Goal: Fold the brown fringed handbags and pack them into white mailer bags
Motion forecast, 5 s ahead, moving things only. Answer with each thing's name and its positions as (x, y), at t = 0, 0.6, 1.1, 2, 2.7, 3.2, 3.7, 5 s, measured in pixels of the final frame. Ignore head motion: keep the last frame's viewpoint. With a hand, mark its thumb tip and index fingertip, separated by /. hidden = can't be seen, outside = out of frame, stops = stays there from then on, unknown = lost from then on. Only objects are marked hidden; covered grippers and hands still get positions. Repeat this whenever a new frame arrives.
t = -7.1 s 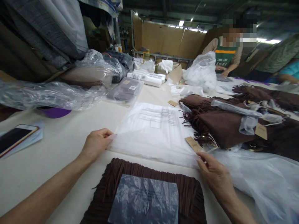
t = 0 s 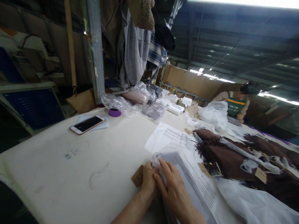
brown fringed handbag: (175, 190) (184, 199) (182, 197) (186, 200) (188, 200) (190, 204) (185, 205) (188, 203)
white translucent mailer bag: (187, 184) (192, 192) (187, 192) (191, 194) (191, 192) (191, 193) (186, 195) (187, 197)
left hand: (158, 160)/(158, 162) (161, 177)/(163, 162) (143, 175)/(145, 175) (158, 170)/(158, 176) (165, 165)/(166, 171) unknown
right hand: (159, 177)/(157, 162) (174, 193)/(169, 173) (174, 193)/(169, 173) (176, 195)/(169, 174) (176, 197)/(170, 175) (175, 199)/(169, 175) (170, 199)/(165, 178) outside

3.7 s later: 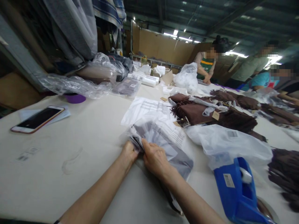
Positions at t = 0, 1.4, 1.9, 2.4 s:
brown fringed handbag: (161, 152) (161, 150) (159, 146) hidden
small clear plastic pouch: (164, 143) (162, 141) (159, 138) hidden
left hand: (137, 136)/(139, 134) (174, 200)/(170, 204) (178, 190)/(175, 197) (123, 152)/(122, 149)
right hand: (147, 153)/(142, 141) (184, 196)/(182, 203) (181, 204)/(175, 204) unknown

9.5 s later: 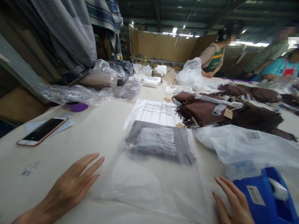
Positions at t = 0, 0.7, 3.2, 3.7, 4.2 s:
brown fringed handbag: (160, 142) (158, 153) hidden (151, 152) (154, 158)
small clear plastic pouch: (158, 138) (156, 146) hidden hidden hidden
white translucent mailer bag: (154, 163) (156, 163) hidden (148, 154) (152, 161)
clear tape strip: hidden hidden outside (211, 195) (179, 151)

